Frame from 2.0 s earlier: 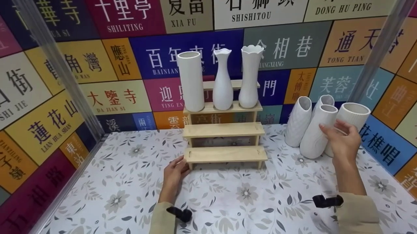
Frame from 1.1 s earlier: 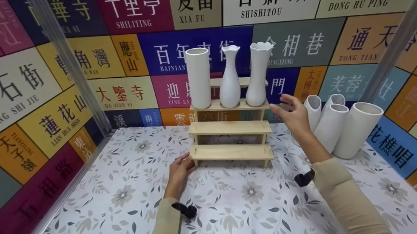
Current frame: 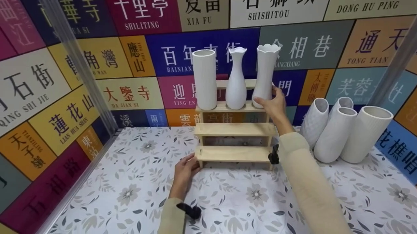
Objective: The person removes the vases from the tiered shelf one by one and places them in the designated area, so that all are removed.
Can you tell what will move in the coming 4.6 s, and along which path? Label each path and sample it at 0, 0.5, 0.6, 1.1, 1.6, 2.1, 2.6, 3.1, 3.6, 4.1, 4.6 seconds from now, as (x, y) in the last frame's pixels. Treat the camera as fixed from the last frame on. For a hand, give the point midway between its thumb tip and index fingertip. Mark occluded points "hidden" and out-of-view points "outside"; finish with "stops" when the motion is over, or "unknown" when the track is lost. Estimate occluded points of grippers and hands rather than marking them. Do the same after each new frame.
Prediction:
white vase with wide scalloped rim: (265, 76) (264, 76) (265, 76) (276, 80) (292, 94) (300, 116) (307, 128) (305, 135) (305, 137) (311, 139) (310, 138)
right hand: (268, 89) (267, 91) (267, 91) (277, 96) (291, 112) (299, 131) (306, 142) (306, 149) (307, 150) (310, 150) (315, 144)

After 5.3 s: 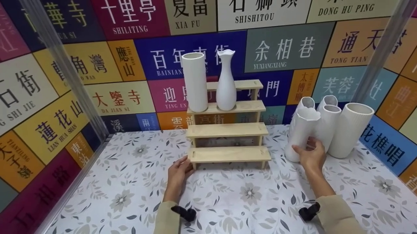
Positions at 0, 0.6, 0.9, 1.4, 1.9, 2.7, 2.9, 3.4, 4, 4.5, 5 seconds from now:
white narrow-necked bulbous vase: (226, 82) (226, 82) (226, 82) (226, 82) (226, 82) (226, 82) (226, 82) (226, 82) (226, 82) (236, 83) (253, 97)
right hand: (306, 138) (305, 137) (305, 137) (313, 120) (284, 102) (246, 87) (241, 87) (232, 88) (230, 90) (238, 91) (255, 107)

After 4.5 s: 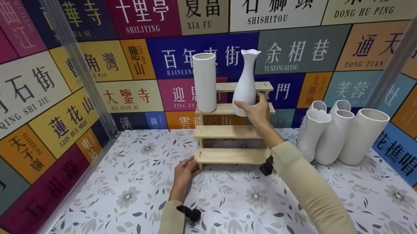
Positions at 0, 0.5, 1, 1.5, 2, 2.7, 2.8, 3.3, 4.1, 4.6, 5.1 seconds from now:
white narrow-necked bulbous vase: (246, 85) (264, 100) (288, 118) (311, 133) (341, 143) (362, 155) (362, 156) (359, 157) (360, 154) stops
right hand: (248, 93) (265, 109) (288, 127) (313, 141) (343, 152) (365, 162) (365, 163) (362, 162) (365, 160) (362, 157) (362, 157)

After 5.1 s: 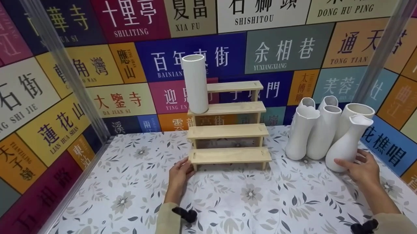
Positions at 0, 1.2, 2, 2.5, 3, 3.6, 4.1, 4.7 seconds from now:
white ribbed cylindrical vase: (196, 84) (196, 84) (196, 84) (196, 84) (196, 84) (197, 85) (200, 93) (217, 114)
right hand: (351, 150) (282, 105) (224, 87) (211, 84) (203, 88) (202, 90) (205, 98) (224, 121)

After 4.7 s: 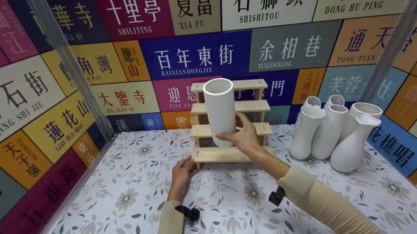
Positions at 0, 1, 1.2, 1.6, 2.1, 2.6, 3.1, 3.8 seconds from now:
white ribbed cylindrical vase: (221, 112) (294, 128) (306, 129) (321, 131) (326, 138) (328, 143) (326, 147) hidden
right hand: (228, 120) (297, 136) (309, 137) (323, 137) (328, 143) (330, 148) (329, 152) unknown

